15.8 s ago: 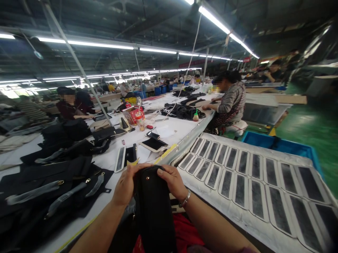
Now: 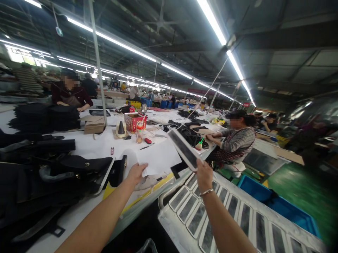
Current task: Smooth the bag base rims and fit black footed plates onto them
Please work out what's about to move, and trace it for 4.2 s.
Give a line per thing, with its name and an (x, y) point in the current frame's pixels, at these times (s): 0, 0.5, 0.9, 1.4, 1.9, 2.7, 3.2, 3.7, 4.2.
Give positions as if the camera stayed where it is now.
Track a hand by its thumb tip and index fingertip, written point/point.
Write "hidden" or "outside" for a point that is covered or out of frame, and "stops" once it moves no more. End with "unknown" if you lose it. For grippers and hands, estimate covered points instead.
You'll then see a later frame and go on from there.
cream base panel with black inner pocket: (184, 150) (184, 152) (184, 154) (184, 155) (179, 155) (171, 154) stops
blank white paper sheet: (156, 157) (143, 148) (144, 170) (147, 168) (144, 160) (140, 151) (137, 149) (133, 152) (133, 152)
black smartphone: hidden (153, 154) (153, 154) (153, 154) (153, 154) (152, 151) (150, 145) (146, 152) (146, 152)
left hand: (148, 163)/(147, 161) (137, 140)/(135, 139) (144, 162)/(141, 156) (150, 188)/(147, 172) (153, 171)/(149, 164) (149, 169)/(144, 162) (149, 169)/(145, 163) (150, 167)/(147, 161) (150, 168)/(148, 162)

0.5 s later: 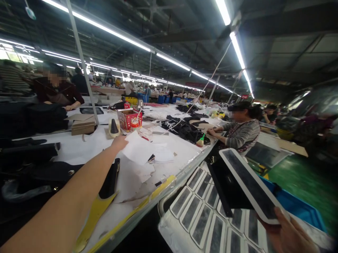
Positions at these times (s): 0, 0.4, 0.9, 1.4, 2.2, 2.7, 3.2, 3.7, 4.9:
cream base panel with black inner pocket: (186, 153) (186, 154) (186, 155) (179, 155) (171, 154) (171, 154) (171, 154) (171, 154) (177, 170)
blank white paper sheet: (138, 148) (141, 174) (144, 172) (140, 162) (136, 152) (132, 149) (128, 152) stops
black smartphone: (151, 158) (151, 158) (151, 158) (151, 158) (149, 152) (147, 145) (143, 152) stops
left hand: (130, 140)/(128, 139) (139, 166)/(136, 158) (147, 196)/(144, 177) (151, 175)/(146, 167) (146, 172)/(141, 164) (147, 172)/(141, 166) (148, 170)/(144, 163) (147, 171)/(145, 164) (113, 251)/(118, 234)

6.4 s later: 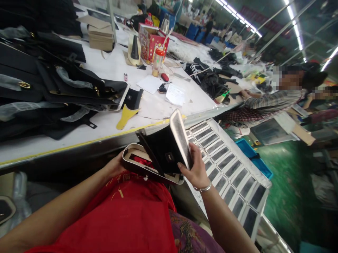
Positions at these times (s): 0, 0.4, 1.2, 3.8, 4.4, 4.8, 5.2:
cream base panel with black inner pocket: (170, 145) (165, 146) (147, 164) (159, 160) stops
left hand: (129, 149)/(139, 151) (126, 147)/(136, 150) (125, 146)/(138, 152) (130, 149)/(124, 150) unknown
right hand: (179, 164)/(189, 144) (176, 163)/(187, 143) (159, 179)/(154, 161) unknown

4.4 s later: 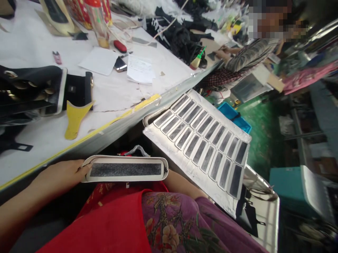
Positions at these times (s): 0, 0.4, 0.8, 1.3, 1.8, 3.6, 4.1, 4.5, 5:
black bag body with open cream rim: (128, 172) (125, 173) (124, 171) (129, 171) (130, 172) (121, 169) (120, 168) (124, 169) (123, 170)
cream base panel with black inner pocket: (127, 169) (125, 170) (124, 169) (129, 168) (129, 168) (118, 168) (117, 168) (120, 167) (122, 169)

